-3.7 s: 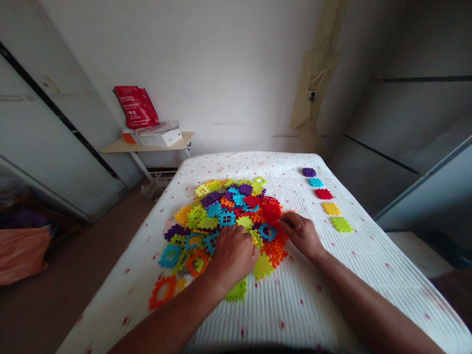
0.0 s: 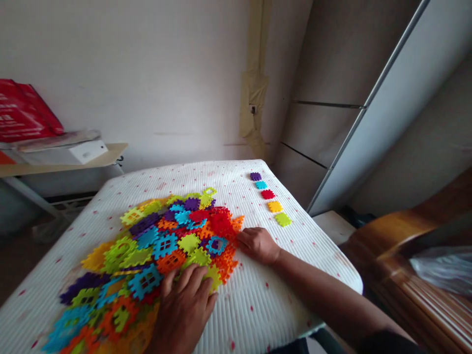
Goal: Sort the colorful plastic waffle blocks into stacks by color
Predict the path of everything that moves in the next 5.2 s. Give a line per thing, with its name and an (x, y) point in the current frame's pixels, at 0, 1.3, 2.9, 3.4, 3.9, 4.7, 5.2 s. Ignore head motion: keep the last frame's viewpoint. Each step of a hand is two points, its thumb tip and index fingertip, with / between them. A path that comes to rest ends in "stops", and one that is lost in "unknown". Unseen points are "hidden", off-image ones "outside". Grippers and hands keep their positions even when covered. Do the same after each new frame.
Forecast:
lime green waffle block: (212, 277) (206, 257) (283, 217) stops
left hand: (208, 286)/(212, 284) (192, 256)/(200, 254) unknown
right hand: (239, 241)/(243, 246) (239, 234)/(238, 234) (288, 223)/(277, 212) (289, 225)/(278, 211) (289, 224)/(279, 212) (247, 234)/(245, 236) (234, 238)/(239, 241)

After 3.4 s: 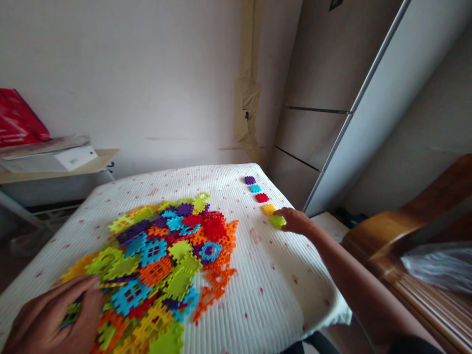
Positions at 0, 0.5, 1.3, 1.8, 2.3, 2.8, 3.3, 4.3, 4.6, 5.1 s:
lime green waffle block: (180, 250) (180, 250) (180, 250) (180, 250) (180, 250) (178, 249) (196, 249) (278, 218) stops
right hand: (283, 228)/(273, 215) (284, 227)/(274, 216) (241, 239)/(240, 241) (229, 243)/(233, 247) (229, 241)/(232, 246) (228, 241)/(232, 247) (214, 260)/(210, 236) (282, 224)/(275, 210) (282, 228)/(274, 213) (280, 227)/(273, 214)

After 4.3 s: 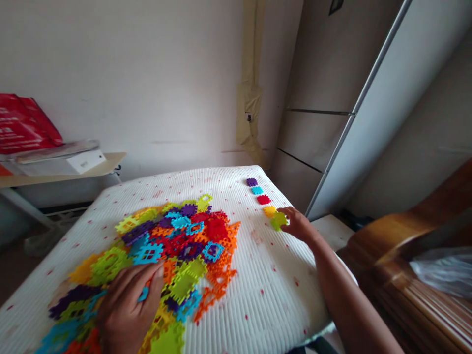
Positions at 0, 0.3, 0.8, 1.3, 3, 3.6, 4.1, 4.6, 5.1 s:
red waffle block: (200, 218) (200, 218) (200, 218) (200, 218) hidden hidden (205, 224) (217, 231) (262, 193)
right hand: (284, 226)/(276, 212) (284, 229)/(276, 214) (282, 229)/(275, 216) (274, 229)/(277, 212) (289, 209)/(288, 213) (287, 209)/(287, 214) (262, 218)/(261, 214) (217, 243)/(213, 220) (262, 200)/(257, 191)

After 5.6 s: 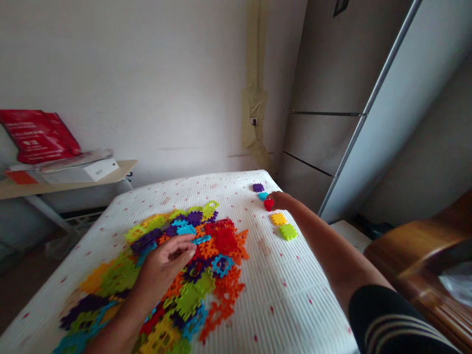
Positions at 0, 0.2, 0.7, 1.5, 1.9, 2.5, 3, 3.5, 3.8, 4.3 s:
left hand: (195, 249)/(194, 238) (191, 249)/(191, 239) (96, 266)/(93, 258) (51, 316)/(53, 309) (124, 293)/(133, 286) (139, 283)/(147, 275) (127, 290)/(138, 281) (131, 292)/(144, 292) (122, 287)/(139, 278) (129, 291)/(141, 285)
right hand: (271, 209)/(268, 201) (274, 211)/(268, 201) (273, 210)/(268, 202) (258, 239)/(258, 237) (249, 251)/(251, 252) stops

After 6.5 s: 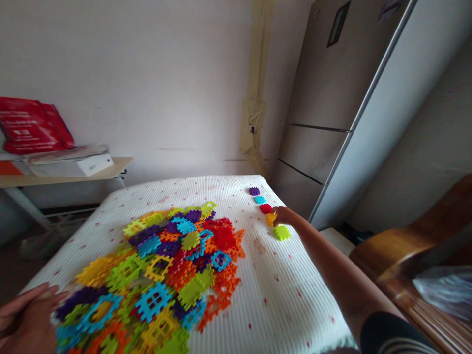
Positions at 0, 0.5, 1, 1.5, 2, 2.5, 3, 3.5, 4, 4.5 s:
purple waffle block: (193, 215) (193, 215) (193, 215) (193, 215) (193, 215) (200, 210) (208, 203) (224, 194) (253, 187) (254, 190)
right hand: (275, 226)/(270, 214) (274, 227)/(269, 216) (276, 226)/(268, 218) (273, 219)/(269, 211) (243, 232)/(243, 234) (242, 232)/(242, 234) (218, 214)/(220, 198) (227, 202)/(224, 190) (253, 187)/(254, 185) (251, 188)/(252, 185)

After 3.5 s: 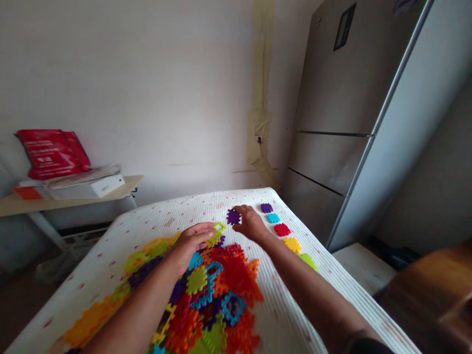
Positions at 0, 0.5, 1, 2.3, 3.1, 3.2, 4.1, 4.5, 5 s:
purple waffle block: (234, 216) (264, 203) stops
light blue waffle block: (151, 285) (151, 285) (151, 285) (198, 234) (272, 211) (272, 212) (271, 217) stops
purple waffle block: hidden hidden hidden hidden (180, 260) (180, 260) (180, 260) (185, 260) (190, 243)
left hand: (213, 233)/(214, 227) (174, 239)/(173, 236) (175, 238)/(175, 238) (201, 244)/(201, 241) (175, 252)/(175, 253) (173, 254)/(174, 255) (168, 266)/(174, 262) (177, 266)/(178, 273) (184, 239)/(183, 241)
right hand: (237, 226)/(234, 211) (264, 204)/(265, 200) (263, 204)/(264, 200) (204, 249)/(204, 226) (277, 218)/(269, 207) unknown

